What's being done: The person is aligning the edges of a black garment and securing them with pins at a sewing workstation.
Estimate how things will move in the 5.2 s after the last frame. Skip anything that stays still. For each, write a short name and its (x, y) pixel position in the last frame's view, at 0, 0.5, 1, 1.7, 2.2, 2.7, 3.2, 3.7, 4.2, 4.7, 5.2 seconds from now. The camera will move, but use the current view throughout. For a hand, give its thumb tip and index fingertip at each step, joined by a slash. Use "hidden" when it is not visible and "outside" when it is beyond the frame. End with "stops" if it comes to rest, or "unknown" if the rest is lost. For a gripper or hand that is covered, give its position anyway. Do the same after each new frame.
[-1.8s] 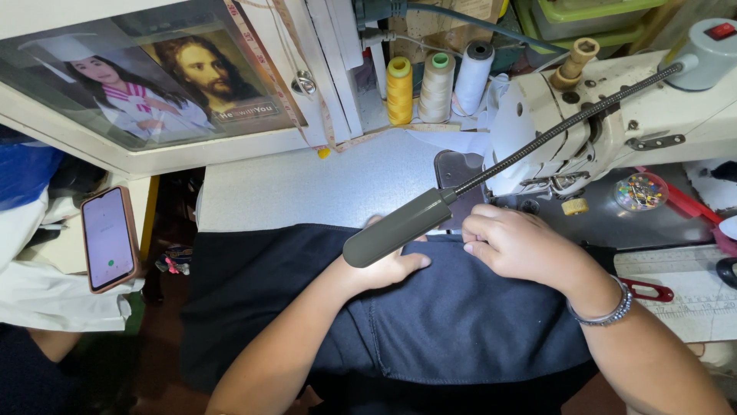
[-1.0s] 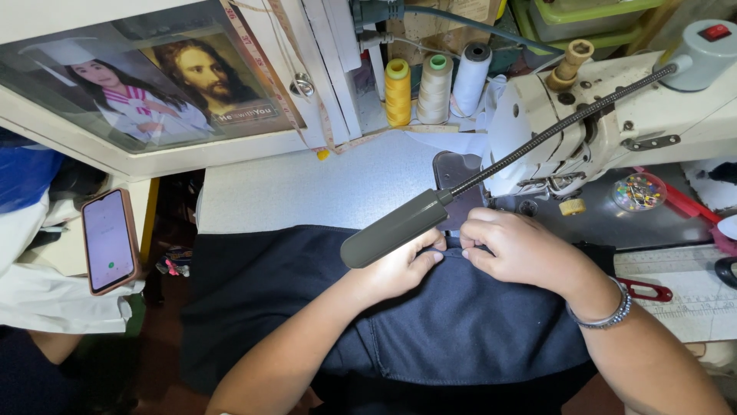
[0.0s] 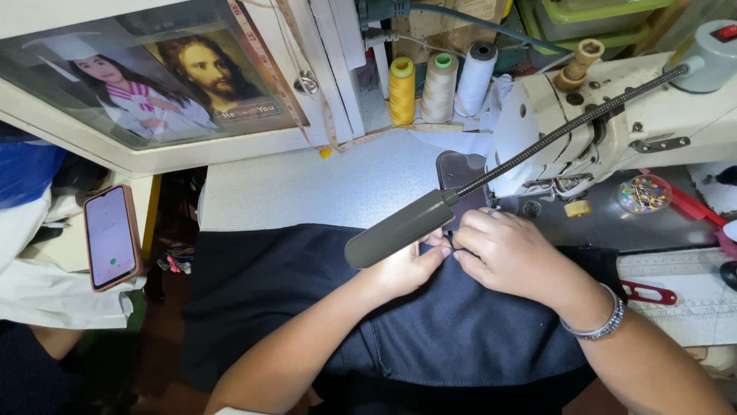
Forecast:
black garment: (405, 311) (405, 314) (429, 318) (427, 317) (426, 314) (413, 321) (407, 320) (404, 311) stops
left hand: (449, 246)/(445, 237) (448, 248)/(442, 236) (443, 246)/(430, 242) (444, 250)/(436, 241) (442, 248)/(435, 240) (446, 252)/(436, 250) (452, 260)/(441, 263) (451, 253)/(453, 250) (455, 247)/(457, 245) (452, 244)/(453, 244) (451, 246)/(450, 252)
right hand: (459, 252)/(465, 250) (462, 241)/(468, 248) outside outside outside (665, 305)/(662, 281) (461, 267)/(456, 254) (468, 260)/(477, 253) (468, 243)/(480, 252) (468, 242)/(477, 250) (500, 223)/(486, 218)

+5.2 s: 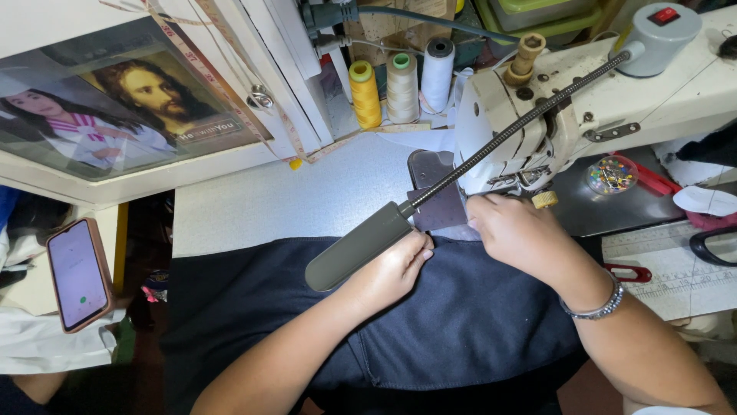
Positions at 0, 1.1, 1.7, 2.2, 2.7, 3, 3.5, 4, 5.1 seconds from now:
black garment: (387, 320) (386, 321) (385, 320) (387, 323) (391, 332) stops
left hand: (432, 248)/(431, 254) (434, 255)/(431, 249) (432, 254)/(436, 244) (428, 249)/(432, 238) (427, 251)/(435, 219) (437, 258)/(441, 226) (437, 254)/(441, 223) (445, 244)/(442, 219) (432, 234)/(439, 230)
right hand: (479, 218)/(465, 215) (448, 244)/(457, 251) (449, 246)/(457, 249) (448, 252)/(455, 254) (452, 250)/(453, 248) (452, 253)/(454, 250) (452, 254)/(454, 250) (451, 253)/(454, 245) (454, 249)/(460, 252)

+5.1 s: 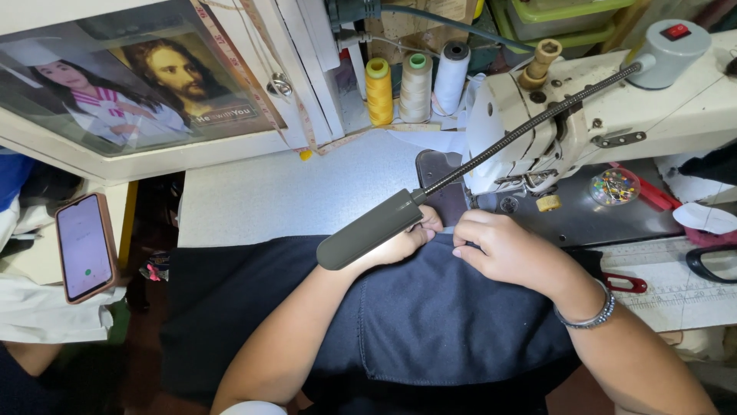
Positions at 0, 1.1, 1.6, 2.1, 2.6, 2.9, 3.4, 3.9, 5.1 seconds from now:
left hand: (437, 229)/(444, 226) (445, 252)/(452, 231) (441, 251)/(451, 226) (443, 255)/(452, 225) (443, 253)/(451, 222) (441, 254)/(450, 223) (445, 256)/(453, 222) (441, 248)/(447, 220) (429, 224)/(432, 222)
right hand: (457, 245)/(462, 248) (459, 243)/(465, 246) (459, 244)/(464, 247) (460, 244)/(464, 246) (459, 247)/(462, 243) (458, 247)/(461, 242) (462, 246)/(465, 245) (463, 253)/(456, 241) (449, 231)/(451, 217)

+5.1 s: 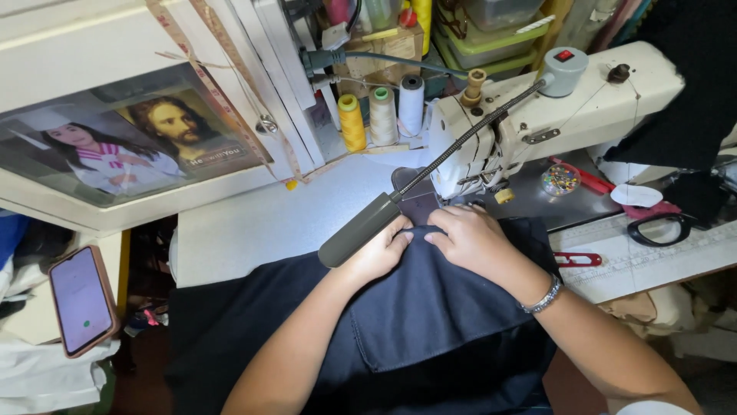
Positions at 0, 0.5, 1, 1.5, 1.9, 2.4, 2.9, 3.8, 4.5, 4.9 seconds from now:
left hand: (410, 232)/(413, 231) (411, 238)/(411, 241) (412, 240)/(412, 236) (419, 241)/(416, 237) (402, 231)/(405, 230) (368, 255)/(372, 253) (343, 291)/(350, 287) (410, 244)/(415, 248) (411, 270)/(417, 272) (415, 250)/(421, 251)
right hand: (429, 236)/(429, 225) (502, 338)/(502, 328) (541, 308)/(538, 303) (493, 267)/(499, 249) (400, 231)/(392, 221) (428, 245)/(417, 234) (432, 249)/(419, 244) (449, 234)/(449, 214) (527, 274)/(519, 258) (535, 276)/(504, 261)

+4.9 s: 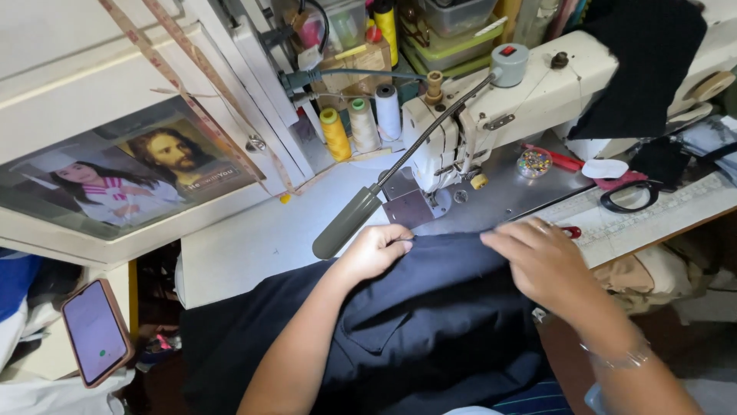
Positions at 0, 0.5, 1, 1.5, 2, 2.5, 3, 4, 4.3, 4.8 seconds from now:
left hand: (407, 243)/(413, 243) (422, 249)/(426, 246) (416, 241)/(420, 238) (416, 242)/(416, 244) (421, 248)/(425, 247) stops
right hand: (519, 250)/(488, 241) (431, 260)/(431, 240) (498, 240)/(486, 231) (520, 309)/(524, 302) (562, 221)/(564, 215) (542, 167)/(538, 165) (543, 163)/(544, 161) (448, 249)/(451, 255) stops

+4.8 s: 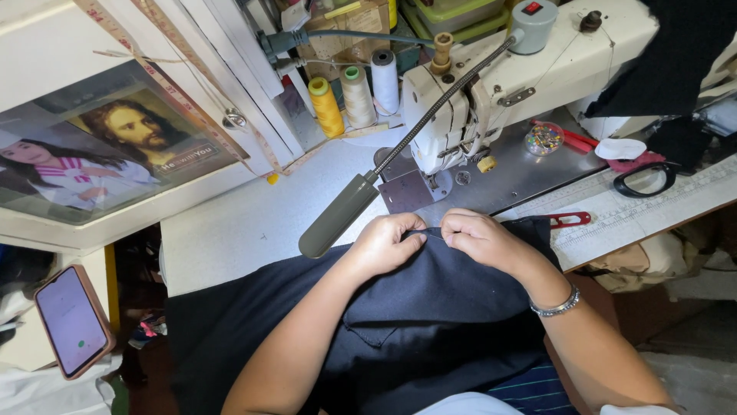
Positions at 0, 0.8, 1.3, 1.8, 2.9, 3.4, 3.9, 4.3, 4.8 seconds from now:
black garment: (377, 318) (377, 319) (378, 319) (378, 320) (380, 320) (377, 321) (373, 323) (366, 320) (360, 320)
left hand: (423, 237)/(427, 230) (422, 239)/(422, 233) (423, 238)/(424, 232) (419, 238)/(426, 225) (423, 248)/(432, 226) (413, 242)/(425, 229) (404, 242)/(423, 228) (409, 252)/(427, 237) (408, 250)/(427, 237)
right hand: (447, 236)/(457, 245) (444, 235)/(441, 238) (436, 236)/(439, 238) (448, 234)/(433, 232) (443, 236)/(445, 243) (461, 374)/(487, 383) unknown

